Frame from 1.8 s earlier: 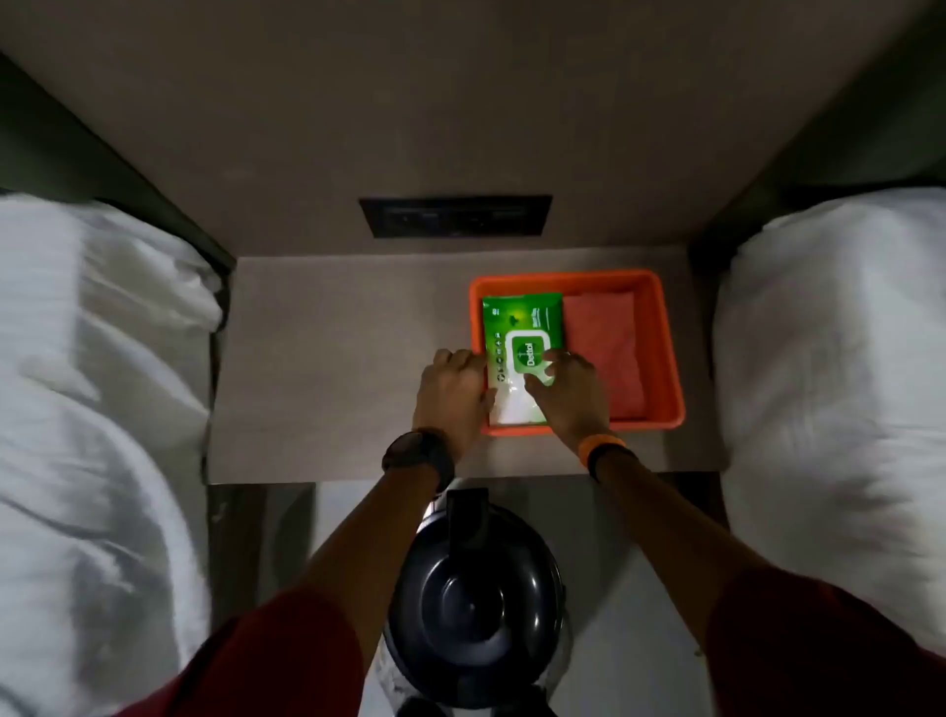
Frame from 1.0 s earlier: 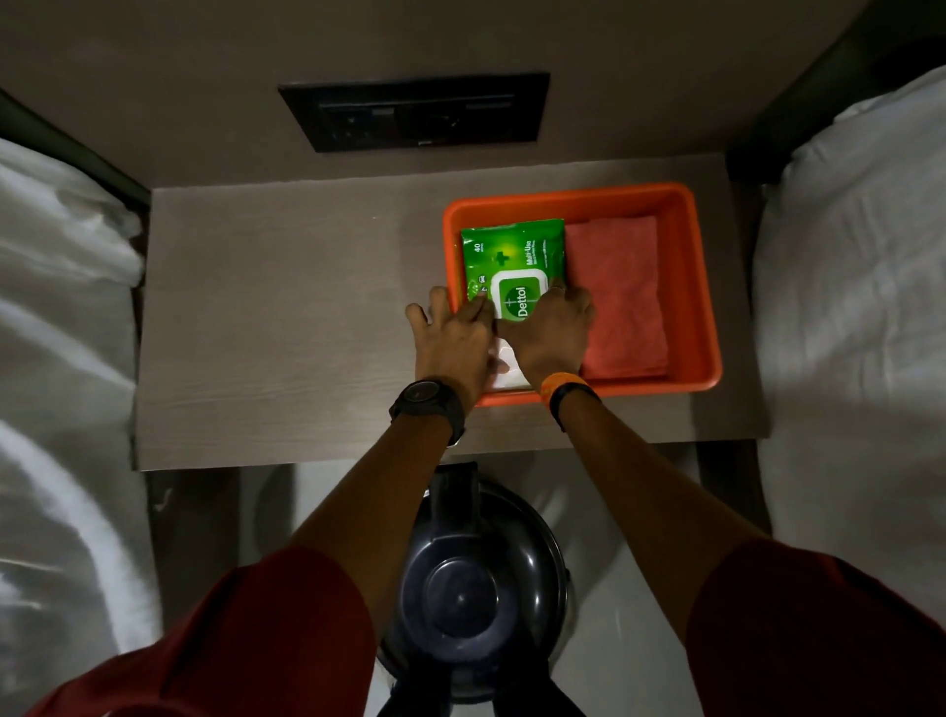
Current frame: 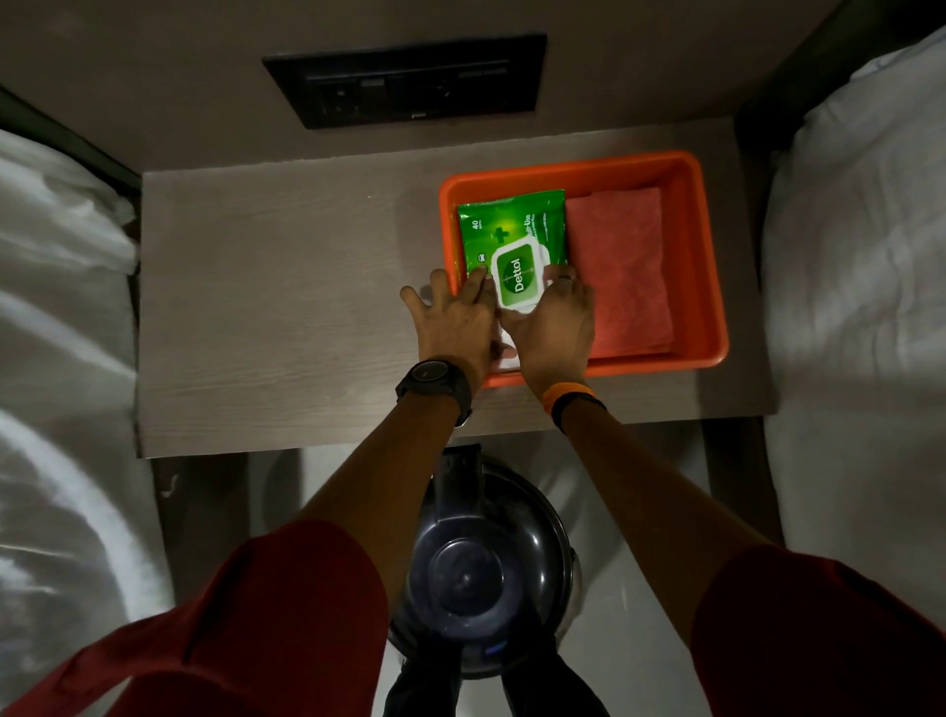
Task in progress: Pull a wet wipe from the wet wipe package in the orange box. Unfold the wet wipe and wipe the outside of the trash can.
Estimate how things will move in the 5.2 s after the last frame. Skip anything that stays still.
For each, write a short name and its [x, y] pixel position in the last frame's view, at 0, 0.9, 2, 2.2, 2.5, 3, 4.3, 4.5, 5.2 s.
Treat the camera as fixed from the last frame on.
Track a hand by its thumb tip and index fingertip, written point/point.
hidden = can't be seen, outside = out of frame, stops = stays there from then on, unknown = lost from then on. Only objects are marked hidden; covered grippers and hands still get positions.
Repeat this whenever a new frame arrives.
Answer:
white wet wipe: hidden [519, 278] [542, 281] [552, 286] [527, 347] [465, 562] [524, 679] [541, 681] [585, 673]
left hand: [500, 341]/[481, 279] [486, 266]/[493, 272] [517, 319]/[514, 299] [519, 313]/[511, 289] [529, 378]/[517, 346] [451, 557]/[463, 543] [486, 642]/[490, 645] [533, 655]/[529, 643] [534, 637]/[542, 627]
right hand: [506, 307]/[544, 275] [515, 292]/[530, 264] [557, 293]/[564, 264] [561, 299]/[574, 273] [533, 360]/[535, 343] [475, 564]/[471, 537] [552, 694]/[547, 706] [563, 687]/[551, 683] [603, 687]/[600, 685]

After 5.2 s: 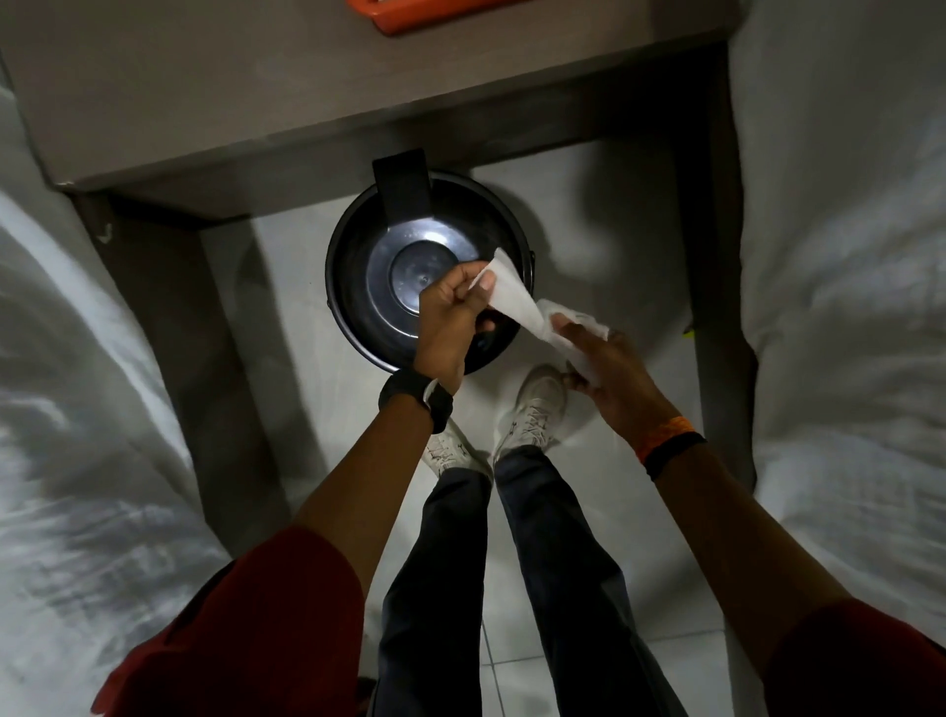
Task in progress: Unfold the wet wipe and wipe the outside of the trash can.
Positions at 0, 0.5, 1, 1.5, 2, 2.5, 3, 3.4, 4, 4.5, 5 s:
white wet wipe: [538, 312] [585, 330] [580, 349] [608, 307] [507, 320] [496, 316] [527, 266] [561, 297] [518, 276] [518, 275] [481, 311]
dark pedal trash can with lid: [427, 272] [427, 272] [426, 257] [510, 365] [521, 336] [539, 314] [536, 319] [514, 333] [518, 314] [517, 269] [533, 291]
left hand: [486, 285]/[494, 279] [501, 348]/[493, 326] [469, 348]/[481, 279] [451, 335]/[434, 279] [476, 317]/[454, 259] [455, 292]/[443, 254] [465, 302]/[430, 240] [438, 313]/[422, 253] [476, 325]/[462, 252] [493, 228]/[444, 210] [452, 244]/[435, 249]
right hand: [556, 321]/[555, 327] [600, 326]/[608, 316] [595, 341]/[588, 335] [608, 308]/[600, 299] [500, 378]/[504, 335] [482, 394]/[490, 331] [523, 292]/[533, 246] [563, 319]/[578, 288] [526, 269]/[527, 307] [476, 325]/[473, 340] [458, 364]/[462, 355]

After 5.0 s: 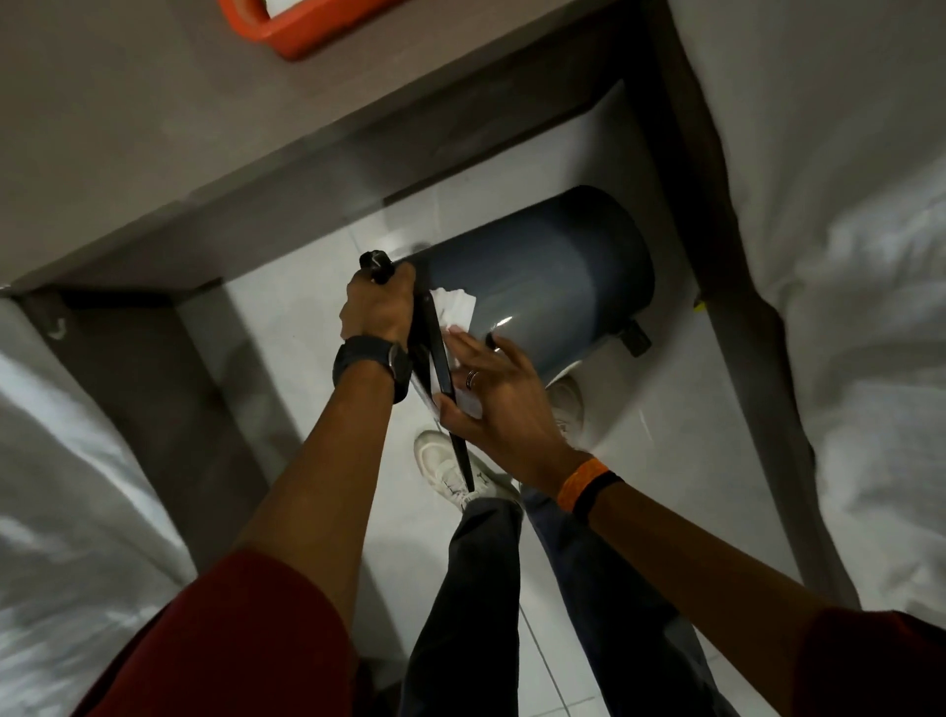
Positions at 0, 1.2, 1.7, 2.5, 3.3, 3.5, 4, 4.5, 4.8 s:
white wet wipe: [454, 328] [512, 252] [556, 261] [477, 292] [546, 302] [525, 326] [519, 306] [534, 301] [523, 350]
dark pedal trash can with lid: [511, 296] [511, 268] [511, 300] [498, 298] [488, 304] [470, 337] [468, 319] [477, 303] [480, 350]
left hand: [409, 263]/[395, 272] [428, 272]/[389, 226] [422, 306]/[388, 252] [404, 301]/[370, 256] [401, 288]/[380, 287] [407, 302]/[382, 307] [459, 329]/[390, 281] [499, 376]/[432, 269] [469, 329]/[416, 250]
right hand: [439, 392]/[444, 381] [499, 244]/[516, 188] [561, 228]/[583, 211] [487, 331]/[491, 266] [508, 324]/[554, 266] [485, 350]/[511, 299] [487, 289]/[520, 253] [523, 294]/[538, 254] [502, 355]/[518, 303]

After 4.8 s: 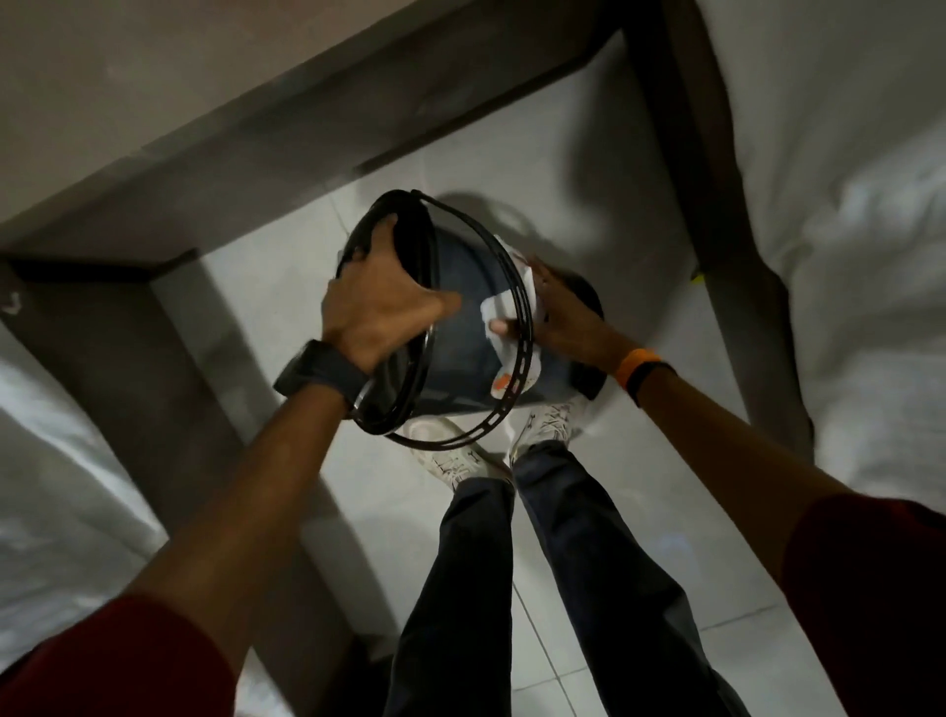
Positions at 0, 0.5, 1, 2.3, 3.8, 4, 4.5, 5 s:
white wet wipe: [511, 322] [539, 275] [494, 310] [525, 325] [499, 287] [479, 300] [519, 305] [567, 297]
dark pedal trash can with lid: [466, 322] [502, 285] [474, 321] [486, 339] [473, 309] [495, 338] [502, 324] [495, 320]
left hand: [452, 298]/[394, 213] [412, 283]/[404, 269] [433, 260]/[410, 265] [430, 316]/[407, 299] [432, 350]/[397, 248] [438, 329]/[409, 253] [442, 333]/[423, 249] [429, 297]/[401, 243]
right hand: [489, 328]/[506, 273] [487, 370]/[535, 244] [479, 371]/[499, 253] [497, 389]/[523, 269] [469, 334]/[507, 239] [456, 386]/[482, 280] [496, 375]/[541, 277] [532, 318]/[584, 267]

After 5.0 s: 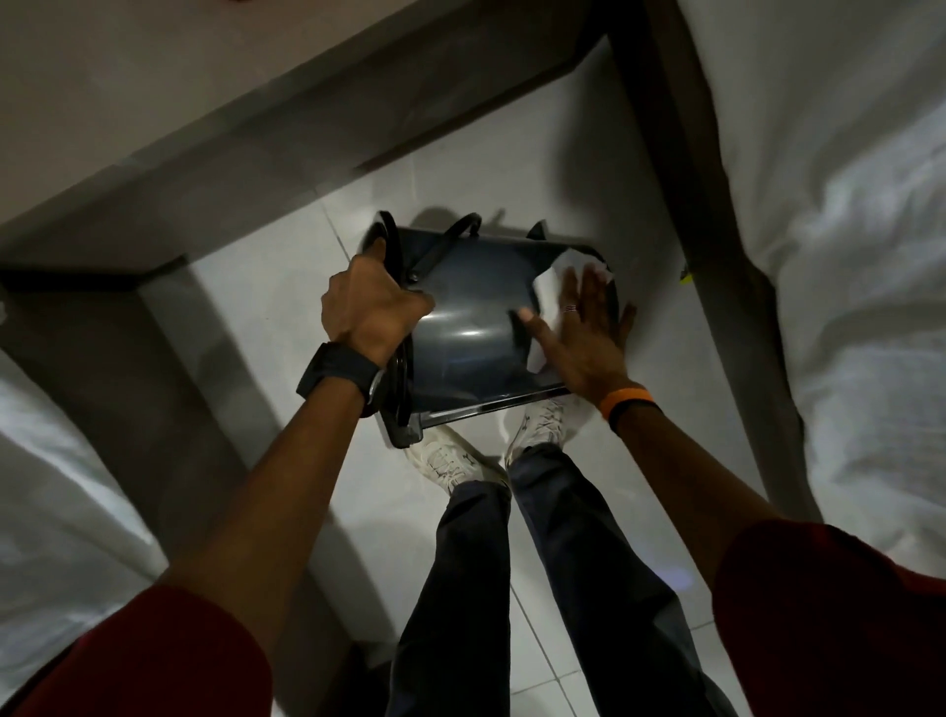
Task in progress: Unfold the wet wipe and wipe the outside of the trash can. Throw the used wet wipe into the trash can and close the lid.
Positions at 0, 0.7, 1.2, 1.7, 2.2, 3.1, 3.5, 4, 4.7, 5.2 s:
white wet wipe: [559, 299] [446, 304] [472, 299] [519, 275] [568, 251] [518, 233] [483, 314] [469, 196] [453, 333] [440, 296]
dark pedal trash can with lid: [488, 322] [477, 281] [419, 275] [430, 251] [428, 249] [432, 251] [413, 255] [452, 237] [397, 274] [395, 273]
left hand: [422, 301]/[393, 248] [405, 267]/[376, 246] [395, 258]/[337, 213] [523, 281]/[488, 214] [477, 306]/[459, 250] [351, 265]/[307, 248] [369, 247]/[314, 193] [406, 311]/[361, 314] [324, 277]/[289, 219] [314, 290]/[278, 240]
right hand: [524, 319]/[575, 269] [433, 361]/[456, 293] [445, 308]/[476, 277] [540, 285]/[530, 279] [562, 260]/[564, 262] [529, 228]/[542, 215] [507, 314]/[513, 316] [501, 176]/[517, 169] [495, 315]/[503, 305] [490, 277]/[502, 274]

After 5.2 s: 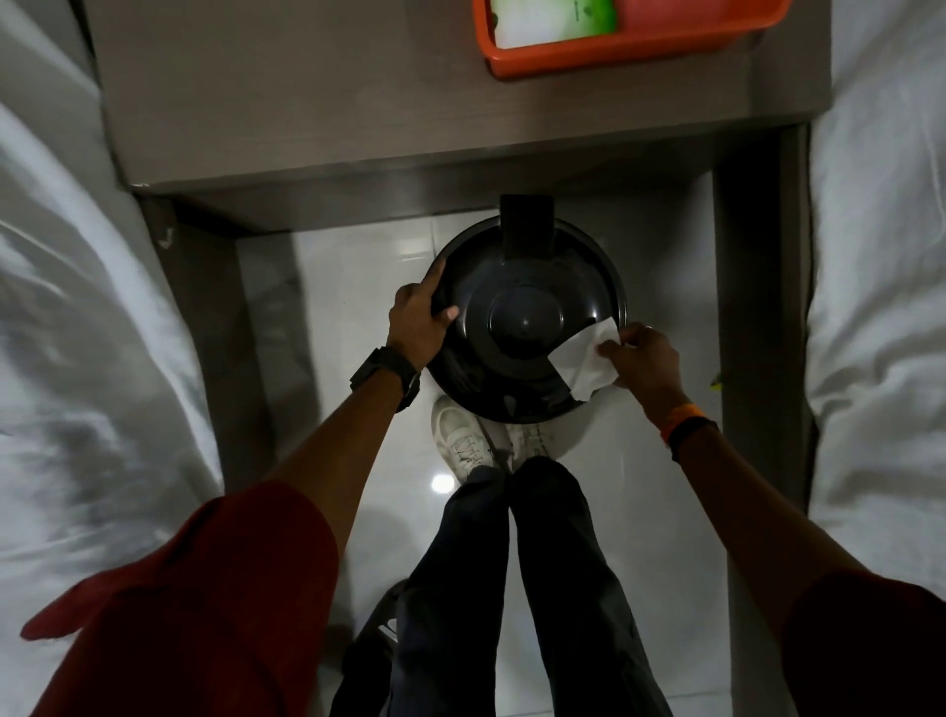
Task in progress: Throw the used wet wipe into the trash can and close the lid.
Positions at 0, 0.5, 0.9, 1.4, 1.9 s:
white wet wipe: [585, 358] [627, 366] [667, 335] [469, 308] [469, 308]
dark pedal trash can with lid: [525, 318] [524, 354] [519, 307] [519, 307] [533, 295]
left hand: [455, 310]/[436, 259] [415, 300]/[409, 293] [387, 218]/[410, 225] [370, 184]/[359, 174] [429, 263]/[432, 233]
right hand: [600, 347]/[609, 346] [652, 347]/[656, 348] [666, 354]/[661, 351] [638, 298]/[641, 293] [692, 252]/[702, 251]

